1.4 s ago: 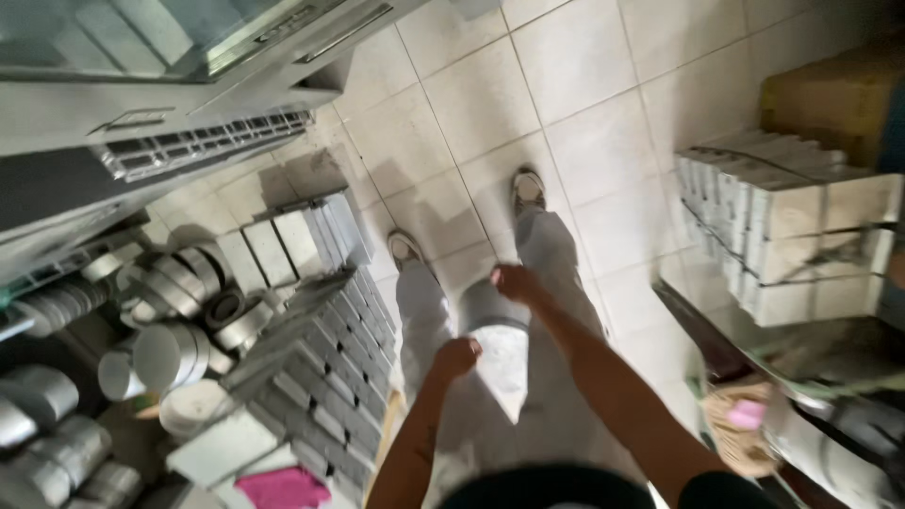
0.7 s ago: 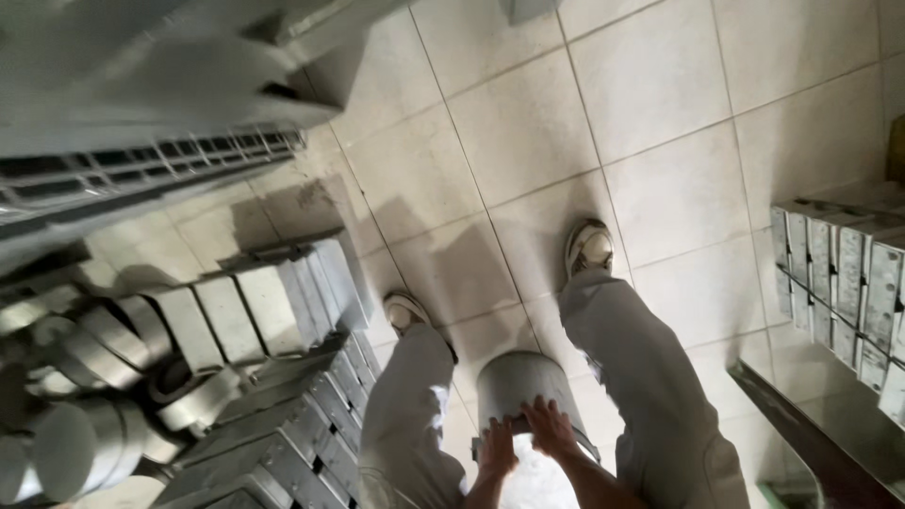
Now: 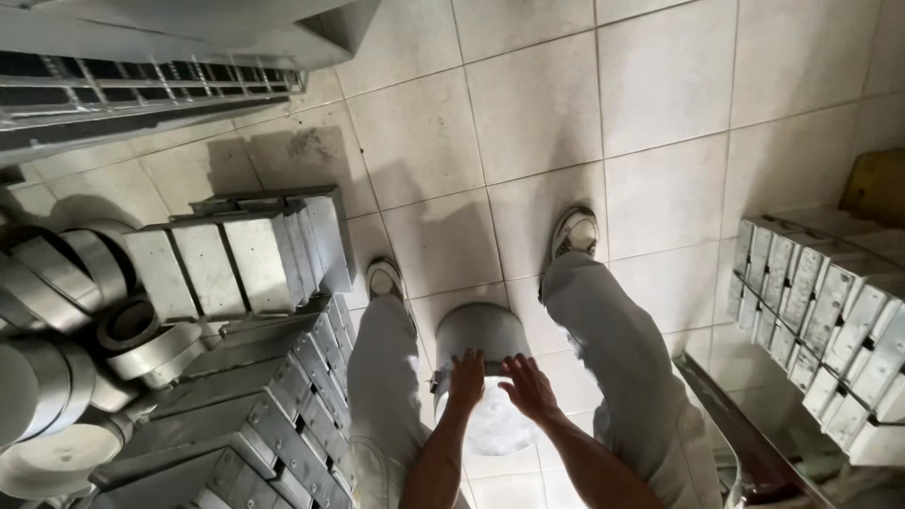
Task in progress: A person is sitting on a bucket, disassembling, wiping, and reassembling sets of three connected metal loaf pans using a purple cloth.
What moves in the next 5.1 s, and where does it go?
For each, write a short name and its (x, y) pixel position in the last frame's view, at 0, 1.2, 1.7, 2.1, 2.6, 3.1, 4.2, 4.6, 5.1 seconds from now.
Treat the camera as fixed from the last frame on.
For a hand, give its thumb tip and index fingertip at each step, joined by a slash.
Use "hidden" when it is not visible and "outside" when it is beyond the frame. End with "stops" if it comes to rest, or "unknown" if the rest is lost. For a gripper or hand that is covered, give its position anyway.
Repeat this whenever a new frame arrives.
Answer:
left hand: (481, 379)/(484, 352) (509, 299)/(495, 296) outside outside outside outside outside outside outside
right hand: (497, 391)/(503, 372) (409, 278)/(404, 272) outside outside outside outside outside outside outside

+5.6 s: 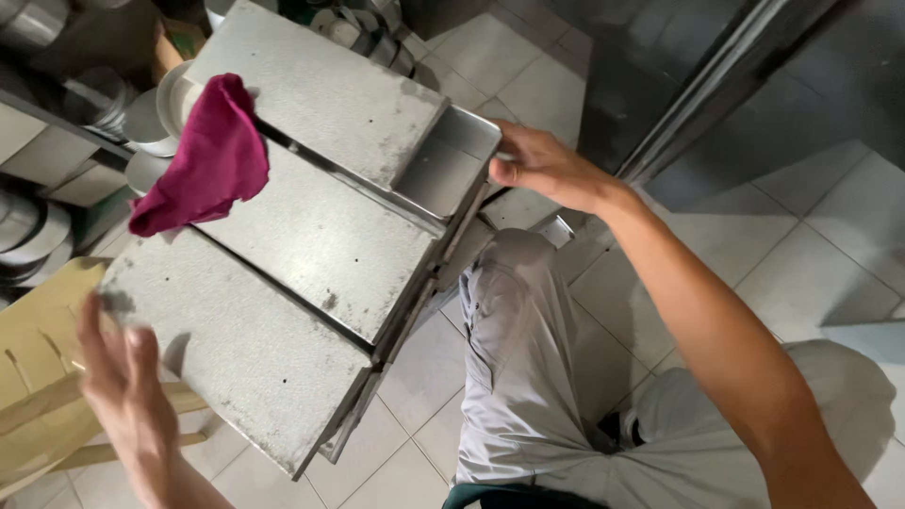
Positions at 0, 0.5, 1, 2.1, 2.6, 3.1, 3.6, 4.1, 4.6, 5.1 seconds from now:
purple cloth: (209, 158) (209, 158) (209, 158) (209, 158) (209, 158) (209, 158) (209, 158) (429, 162) (421, 174) (440, 170)
set of three connected loaf pans: (311, 238) (308, 243) (326, 238) (359, 258) (361, 245) (348, 238) (341, 213) (327, 226) stops
metal loaf pan lid: (318, 93) (318, 93) (318, 93) (318, 93) (318, 93) (318, 93) (405, 314) (435, 312) (637, 275) (660, 162)
left hand: (139, 336)/(101, 292) (162, 340)/(162, 314) (154, 289)/(159, 276) (240, 143)/(239, 124) (212, 368)/(207, 330) (164, 283)/(214, 266) (161, 201)/(163, 157) (403, 251)/(432, 206) (380, 236)/(401, 208) (410, 195)/(413, 181)
right hand: (496, 177)/(456, 139) (502, 199)/(493, 198) (538, 236)/(547, 274) (508, 418)/(483, 397) (536, 233)/(534, 207) (504, 312)/(529, 271) (515, 346)/(518, 310) (553, 312)/(529, 297) (735, 326)/(764, 258) (740, 207)/(755, 206)

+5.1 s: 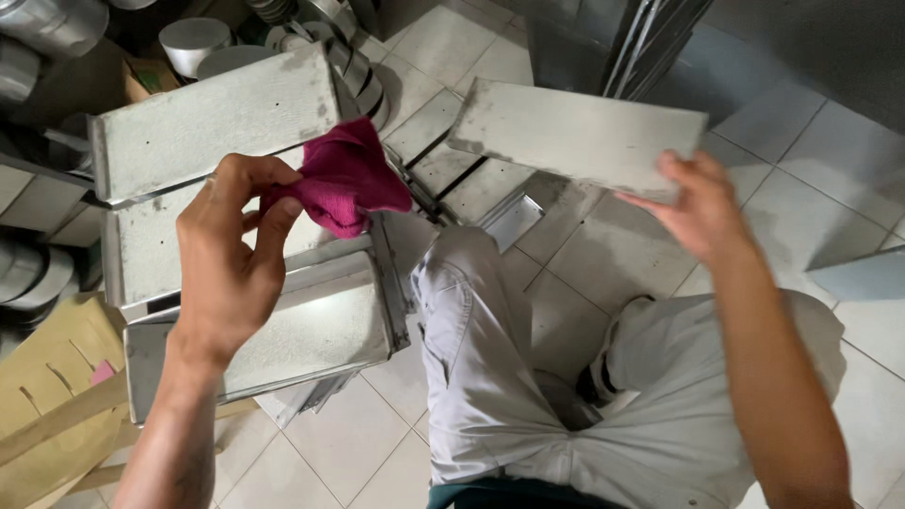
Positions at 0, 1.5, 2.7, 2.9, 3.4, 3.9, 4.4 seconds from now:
purple cloth: (344, 177) (537, 255) (460, 192) stops
set of three connected loaf pans: (254, 247) (254, 247) (254, 247) (258, 249) (253, 258) (231, 233) (231, 233)
metal loaf pan lid: (577, 136) (544, 234) (505, 253) stops
metal loaf pan lid: (212, 240) (212, 240) (259, 214) (267, 209) (281, 202) (590, 123) (577, 231)
left hand: (291, 207)/(291, 194) (519, 268)/(529, 251) (110, 293)/(93, 261) (135, 290)/(108, 253) (158, 301)/(129, 248) (159, 306)/(143, 259) (199, 277)/(197, 244)
right hand: (663, 168)/(688, 165) (506, 297)/(515, 302) (347, 189)/(381, 212) (343, 200)/(373, 206) (368, 182)/(380, 191) (703, 114)/(708, 111) (567, 268)/(562, 267)

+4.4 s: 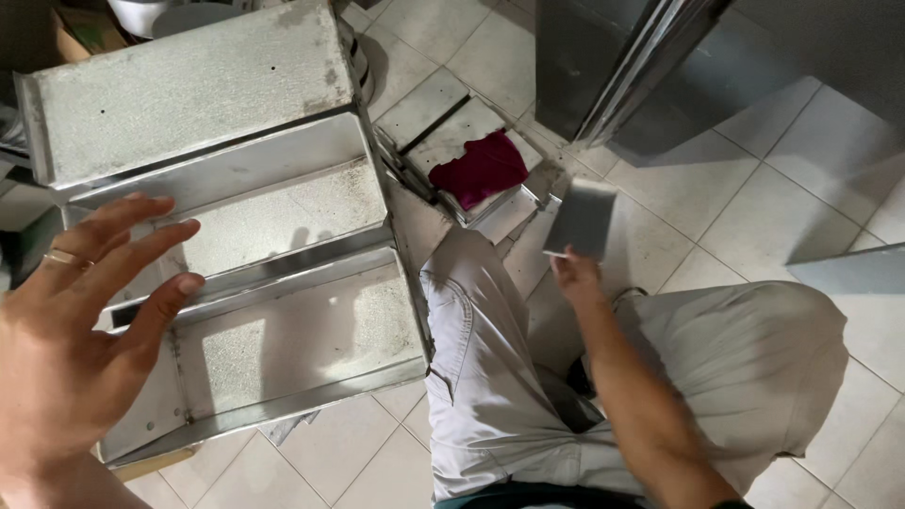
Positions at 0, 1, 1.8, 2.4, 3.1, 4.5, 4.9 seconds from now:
purple cloth: (481, 168) (481, 168) (481, 168) (481, 168) (481, 168) (654, 214) (637, 207)
set of three connected loaf pans: (233, 226) (251, 202) (247, 209) (228, 213) (221, 220) outside (563, 6)
metal loaf pan lid: (581, 219) (535, 241) (535, 241) (535, 241) hidden hidden hidden
metal loaf pan lid: (191, 92) (186, 78) (538, 6) (565, 237) (554, 248) stops
left hand: (193, 282)/(189, 240) (96, 179)/(45, 131) (95, 186)/(106, 163) (87, 186)/(103, 170) (84, 202)/(44, 151) outside (445, 67)/(411, 44)
right hand: (572, 257)/(565, 256) (350, 50)/(372, 73) (688, 19)/(679, 9) (540, 286)/(542, 282) (538, 276)/(532, 270) (713, 137)/(643, 102) (697, 121)/(624, 149)

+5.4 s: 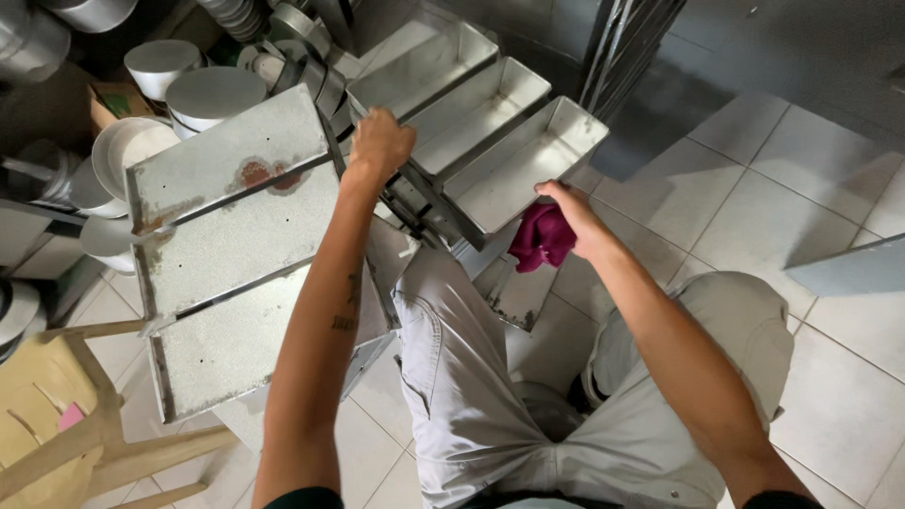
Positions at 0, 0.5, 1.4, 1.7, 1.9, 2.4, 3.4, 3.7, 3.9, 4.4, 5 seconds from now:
purple cloth: (543, 236) (506, 265) (447, 181) stops
set of three connected loaf pans: (474, 124) (420, 159) stops
set of three connected loaf pans: (254, 257) (254, 257) (254, 257) (254, 257) (257, 241) (262, 241) (268, 237) (268, 234) (269, 239) (266, 251) (257, 249)
metal loaf pan lid: (262, 339) (262, 339) (271, 327) (262, 327) (265, 325) (270, 327) (291, 315) (327, 299) (427, 258) (612, 190) (533, 272)
left hand: (411, 141)/(385, 132) (298, 207)/(306, 191) (172, 348)/(145, 339) (170, 354)/(155, 348) (204, 364)/(156, 339) (210, 381)/(161, 362) (208, 371)/(181, 355) (193, 373)/(189, 338) (202, 380)/(188, 342) (193, 381)/(187, 336) (197, 378)/(175, 347)
right hand: (533, 198)/(544, 200) (484, 226)/(518, 222) (427, 216)/(427, 204) (353, 303)/(387, 296) (361, 294)/(393, 293) (364, 288)/(396, 292) (375, 295)/(400, 280) (408, 266)/(407, 254) (511, 238)/(501, 209) (645, 256)/(649, 260) (525, 333)/(533, 328)

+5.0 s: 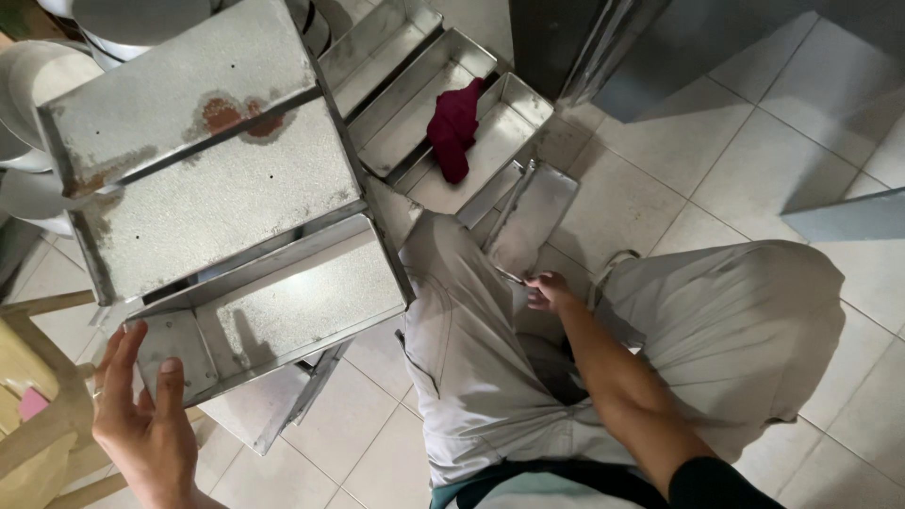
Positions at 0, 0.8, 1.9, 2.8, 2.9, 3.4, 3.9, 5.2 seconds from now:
set of three connected loaf pans: (226, 209) (241, 193) (227, 198) (235, 197) (237, 198) (232, 196) (264, 182) (233, 194)
metal lid with small rust spots: (216, 198) (223, 189) (593, 146) (530, 212) (518, 206) stops
metal lid with large rust patch: (178, 93) (178, 93) (178, 93) (178, 93) (178, 93) (178, 93) (180, 75) (596, 152)
left hand: (172, 368)/(140, 334) (134, 252)/(96, 239) (165, 257)/(89, 227) (166, 254)/(89, 212) (163, 258)/(91, 225) (127, 232)/(68, 204) (59, 125)/(91, 152) (77, 135)/(50, 111)
right hand: (524, 285)/(532, 279) (332, 154)/(359, 143) (607, 205)/(609, 210) (521, 256)/(541, 254) (520, 249)/(530, 244) (615, 136)/(623, 125) (282, 38)/(316, 44) (569, 230)/(571, 224)

